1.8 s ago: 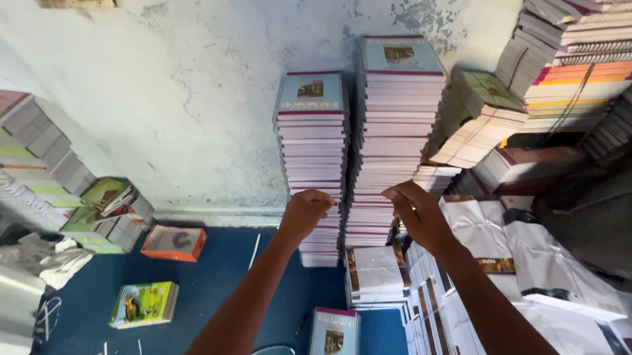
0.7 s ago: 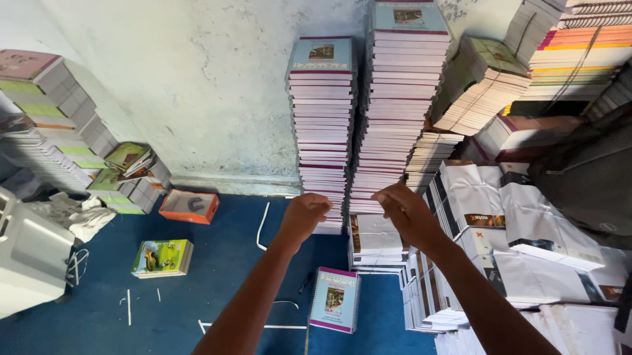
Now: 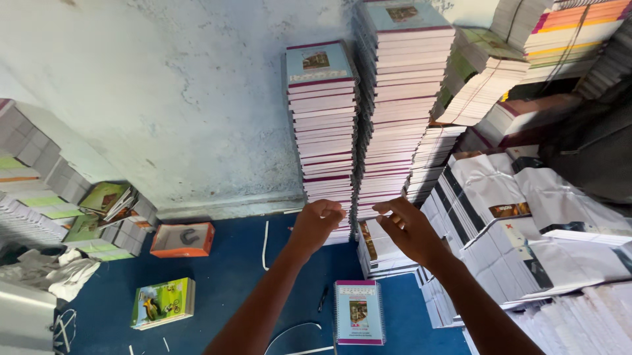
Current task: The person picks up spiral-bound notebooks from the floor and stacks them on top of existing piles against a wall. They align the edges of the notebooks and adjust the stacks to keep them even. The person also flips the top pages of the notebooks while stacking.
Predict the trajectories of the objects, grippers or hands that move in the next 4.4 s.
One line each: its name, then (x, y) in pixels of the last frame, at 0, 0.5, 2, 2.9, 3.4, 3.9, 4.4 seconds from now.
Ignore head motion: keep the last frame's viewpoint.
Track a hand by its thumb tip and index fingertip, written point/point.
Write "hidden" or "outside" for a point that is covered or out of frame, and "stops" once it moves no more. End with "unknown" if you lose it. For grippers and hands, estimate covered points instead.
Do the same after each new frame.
left hand: (343, 212)/(341, 209) (353, 221)/(350, 217) (336, 293)/(331, 287) (342, 310)/(340, 311) (343, 311)/(341, 313) (342, 309)/(338, 313) (341, 309)/(333, 316)
right hand: (380, 218)/(377, 209) (374, 227)/(371, 219) (374, 300)/(380, 292) (369, 315)/(374, 321) (369, 315)/(373, 318) (369, 314)/(375, 314) (368, 314)/(379, 310)

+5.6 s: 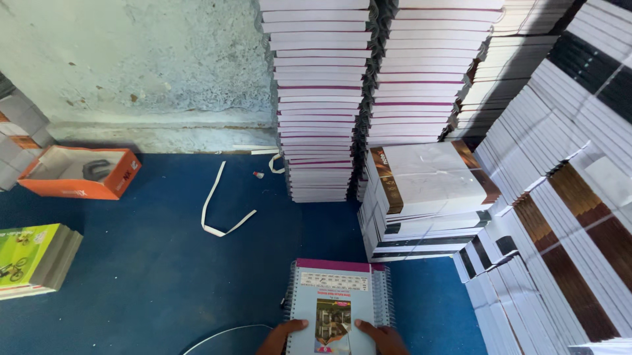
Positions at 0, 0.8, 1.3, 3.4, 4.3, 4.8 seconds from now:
bunch of light blue spiral notebooks with purple bands: (334, 319) (331, 321) (332, 321) (381, 142) hidden hidden
left hand: (306, 320)/(314, 318) (304, 321)/(312, 322) (304, 322)/(316, 319) (244, 167)/(267, 185) unknown
right hand: (352, 316)/(359, 329) (351, 320)/(360, 313) (350, 320)/(360, 306) (467, 122)/(444, 182) unknown

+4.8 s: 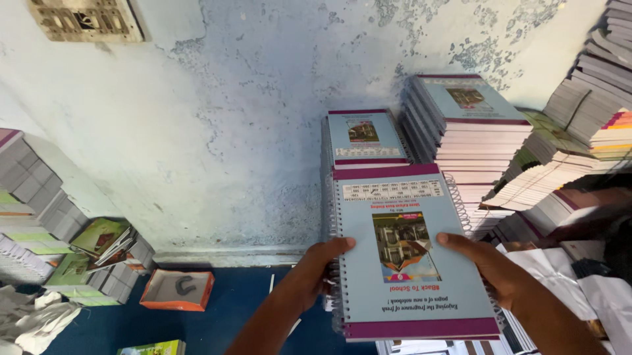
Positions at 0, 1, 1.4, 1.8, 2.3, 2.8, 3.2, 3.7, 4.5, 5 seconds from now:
bunch of light blue spiral notebooks with purple bands: (407, 248) (384, 132) (384, 125) (383, 131) (379, 132) (376, 128) stops
left hand: (349, 240)/(355, 260) (335, 113)/(340, 138) (338, 106)/(342, 131) (339, 112)/(342, 137) (338, 114)/(342, 138) (338, 114)/(341, 138) (336, 111)/(341, 136) (336, 110)/(342, 135) (340, 106)/(342, 133) (345, 106)/(320, 117)
right hand: (447, 237)/(442, 256) (405, 109)/(411, 133) (401, 102)/(408, 125) (399, 110)/(406, 133) (394, 110)/(402, 131) (391, 83)/(406, 88) (397, 106)/(403, 103) (397, 180)/(399, 174) (393, 169)/(399, 170) (384, 170)/(398, 172)

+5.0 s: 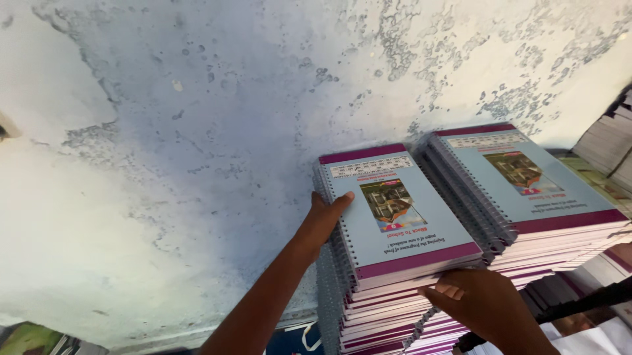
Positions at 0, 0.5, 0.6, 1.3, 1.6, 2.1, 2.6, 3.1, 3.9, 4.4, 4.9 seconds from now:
bunch of light blue spiral notebooks with purple bands: (392, 207) (392, 205) (393, 205) (394, 206) (395, 201) (401, 191) stops
left hand: (351, 195)/(312, 196) (352, 197)/(310, 196) (351, 200)/(317, 196) (356, 203)/(318, 199) (367, 206)/(311, 195) (430, 274)/(382, 231) outside outside outside outside outside
right hand: (423, 297)/(441, 292) (424, 291)/(435, 287) (425, 294)/(457, 303) (419, 288)/(435, 288) (443, 314)/(452, 310) outside outside outside outside outside outside

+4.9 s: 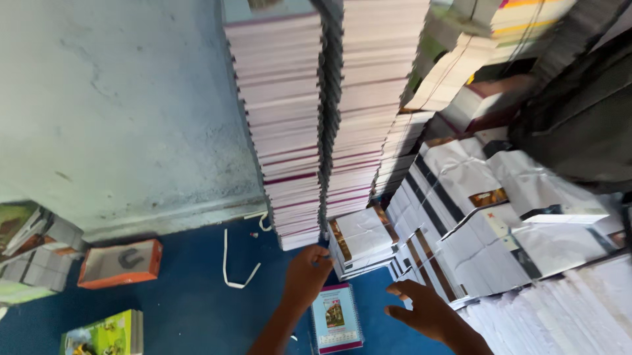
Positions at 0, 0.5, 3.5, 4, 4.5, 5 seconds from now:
bunch of light blue spiral notebooks with purple bands: (336, 317) (336, 317) (333, 311) (333, 306) (332, 303) (324, 303)
left hand: (332, 261)/(325, 252) (320, 270)/(315, 267) (324, 302)/(323, 298) (326, 301)/(324, 299) (325, 301)/(323, 299) (311, 304)/(309, 304)
right hand: (388, 309)/(388, 287) (354, 304)/(357, 289) (341, 314)/(346, 318) unknown

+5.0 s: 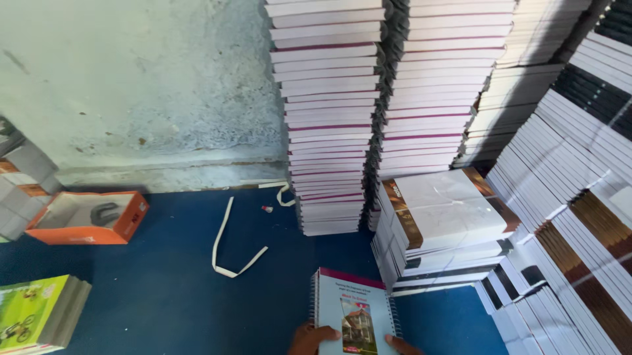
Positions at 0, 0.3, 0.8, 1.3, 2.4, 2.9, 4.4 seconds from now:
bunch of light blue spiral notebooks with purple bands: (357, 326) (347, 317) (352, 266) (342, 142) hidden hidden outside
left hand: (334, 325)/(332, 324) (321, 320)/(323, 319) (317, 261)/(326, 267) (264, 118)/(287, 146) unknown
right hand: (369, 324)/(365, 330) (374, 309)/(363, 315) (391, 261)/(384, 267) (425, 115)/(398, 154) unknown

